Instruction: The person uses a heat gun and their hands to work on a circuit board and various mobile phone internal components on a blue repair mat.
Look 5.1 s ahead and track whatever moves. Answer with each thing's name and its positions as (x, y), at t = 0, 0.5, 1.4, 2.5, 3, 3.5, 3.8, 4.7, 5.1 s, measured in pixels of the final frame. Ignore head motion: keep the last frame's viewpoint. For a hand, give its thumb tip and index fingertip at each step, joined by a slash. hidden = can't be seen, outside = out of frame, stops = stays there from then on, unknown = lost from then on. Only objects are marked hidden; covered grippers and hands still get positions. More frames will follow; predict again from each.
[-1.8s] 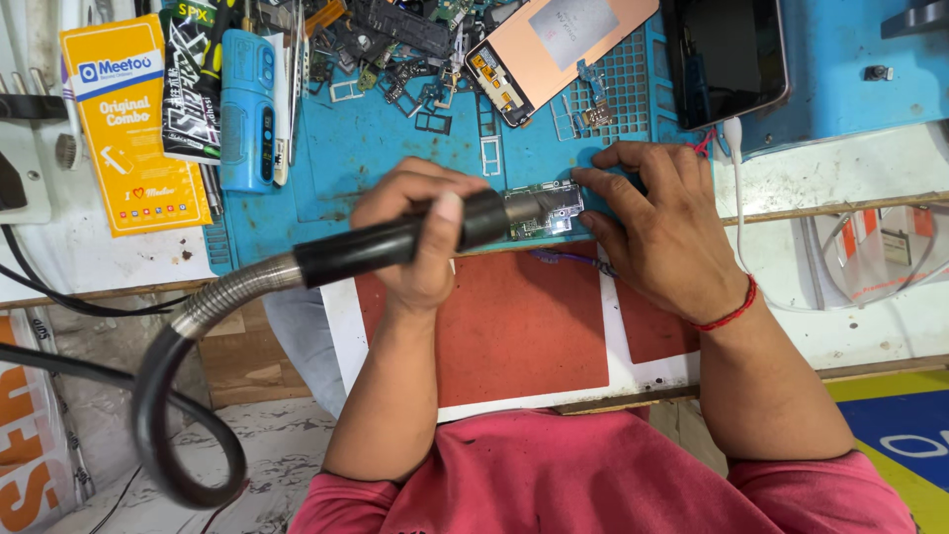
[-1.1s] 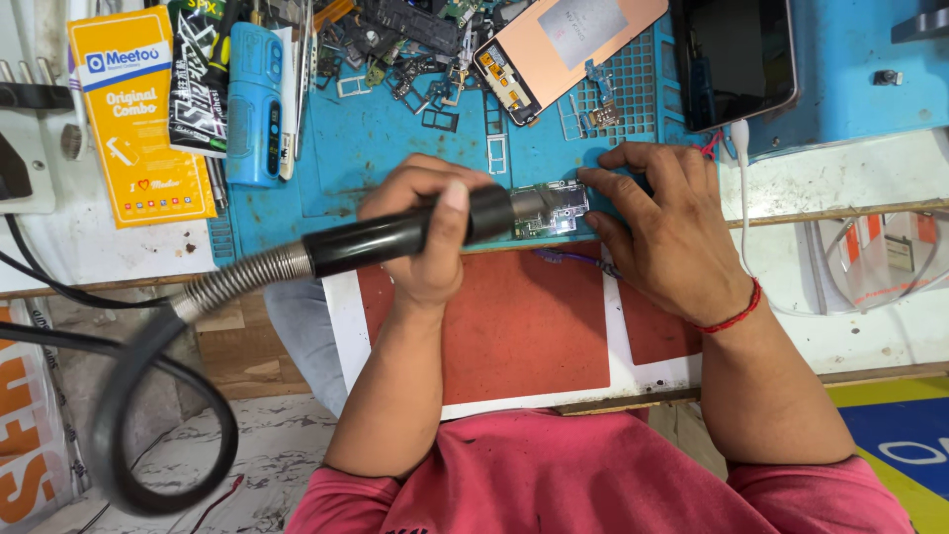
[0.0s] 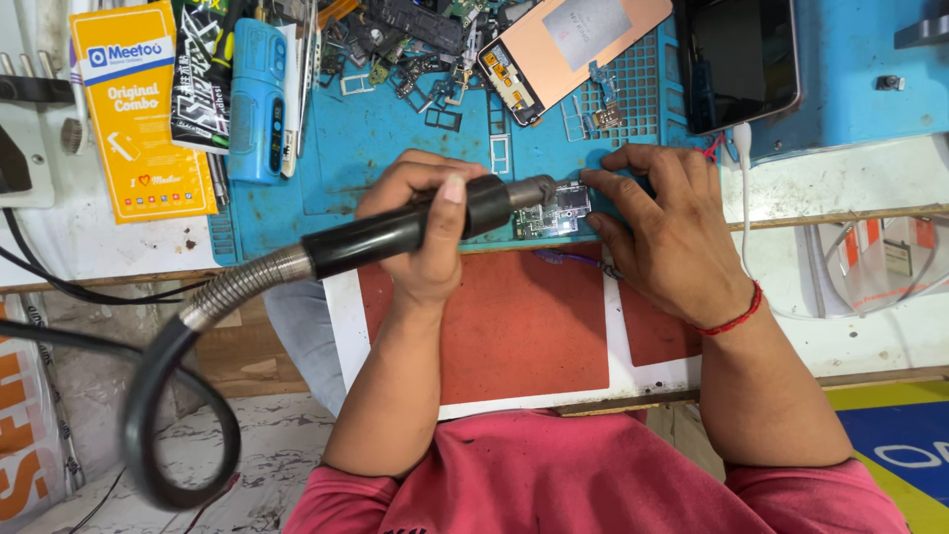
black hot air gun with hose: (426, 227) (433, 228) (410, 221) (417, 223) (413, 220) (426, 222) (425, 221) (422, 222) (444, 235)
left hand: (462, 188)/(463, 191) (467, 190)/(470, 187) (441, 178)/(456, 186) (447, 183)/(457, 194) (438, 182)/(450, 186) (455, 186)/(461, 189) (457, 187)/(462, 190) (463, 188)/(468, 187) (475, 195)/(479, 197)
right hand: (597, 219)/(588, 174) (598, 220)/(588, 173) (595, 221)/(588, 174) (601, 260)/(613, 246) (591, 226)/(592, 171) (594, 218)/(591, 172) stops

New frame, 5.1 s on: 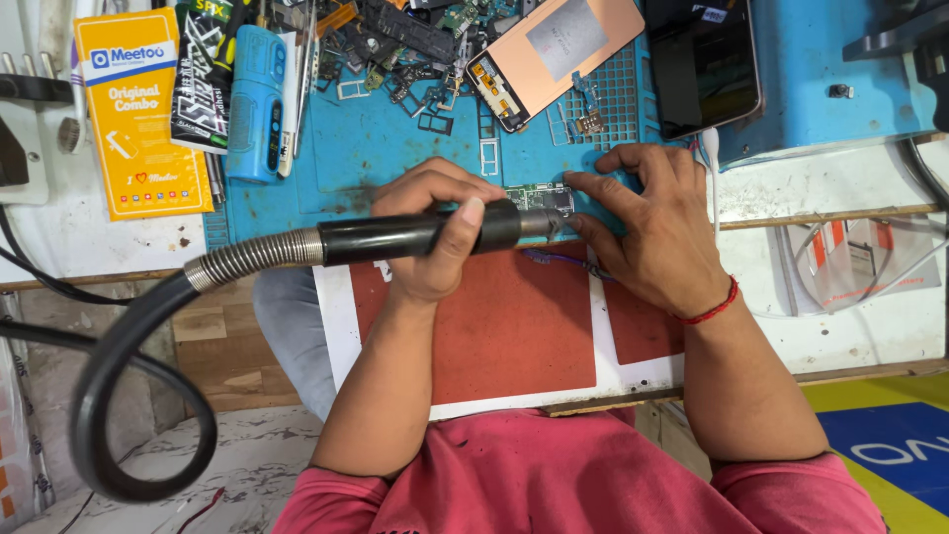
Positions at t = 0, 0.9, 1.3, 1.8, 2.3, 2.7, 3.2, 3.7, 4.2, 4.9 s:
black hot air gun with hose: (437, 233) (420, 226) (417, 230) (407, 225) (413, 223) (427, 236) (412, 228) (421, 227) (431, 236) (415, 233)
left hand: (467, 194)/(470, 197) (450, 187)/(455, 189) (450, 192)/(458, 198) (440, 185)/(450, 188) (447, 185)/(452, 189) (462, 201)/(465, 199) (450, 190)/(454, 191) (459, 190)/(459, 191) (463, 200)/(466, 200) (454, 199)/(458, 200)

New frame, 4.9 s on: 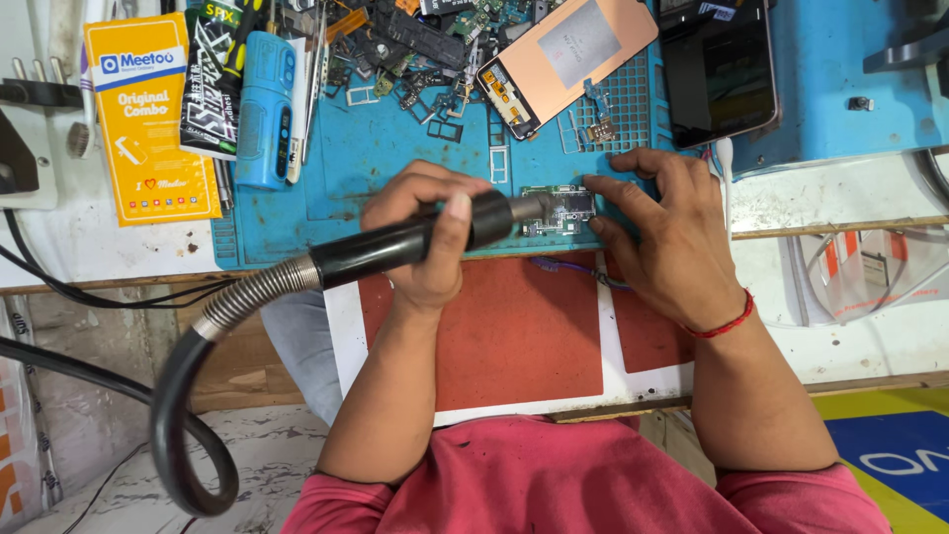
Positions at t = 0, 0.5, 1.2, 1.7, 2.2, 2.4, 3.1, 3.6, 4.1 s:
black hot air gun with hose: (429, 234) (426, 228) (439, 240) (425, 229) (432, 224) (442, 236) (421, 225) (450, 240) (452, 246)
left hand: (469, 201)/(472, 201) (458, 190)/(465, 193) (478, 202)/(478, 202) (462, 194)/(468, 194) (467, 189)/(470, 192) (474, 197)/(477, 197) (448, 190)/(455, 188) (486, 207)/(488, 203) (492, 211)/(489, 204)

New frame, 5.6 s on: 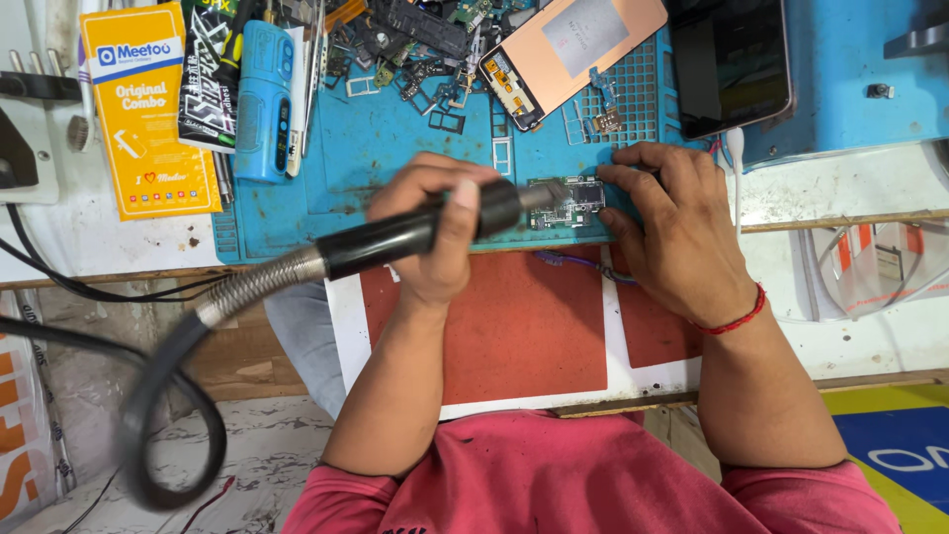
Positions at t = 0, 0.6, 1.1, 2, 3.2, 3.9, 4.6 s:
black hot air gun with hose: (436, 227) (436, 225) (445, 235) (442, 234) (418, 217) (431, 237) (450, 240)
left hand: (471, 190)/(474, 187) (468, 187)/(473, 181) (477, 198)/(480, 194) (474, 196)/(479, 189) (438, 175)/(453, 180) (463, 199)/(470, 198) (486, 207)/(485, 203)
right hand: (611, 217)/(606, 169) (590, 229)/(595, 167) (589, 230)/(601, 167) (588, 232)/(597, 169) (591, 230)/(600, 170) (610, 220)/(605, 170) (610, 217)/(604, 170)

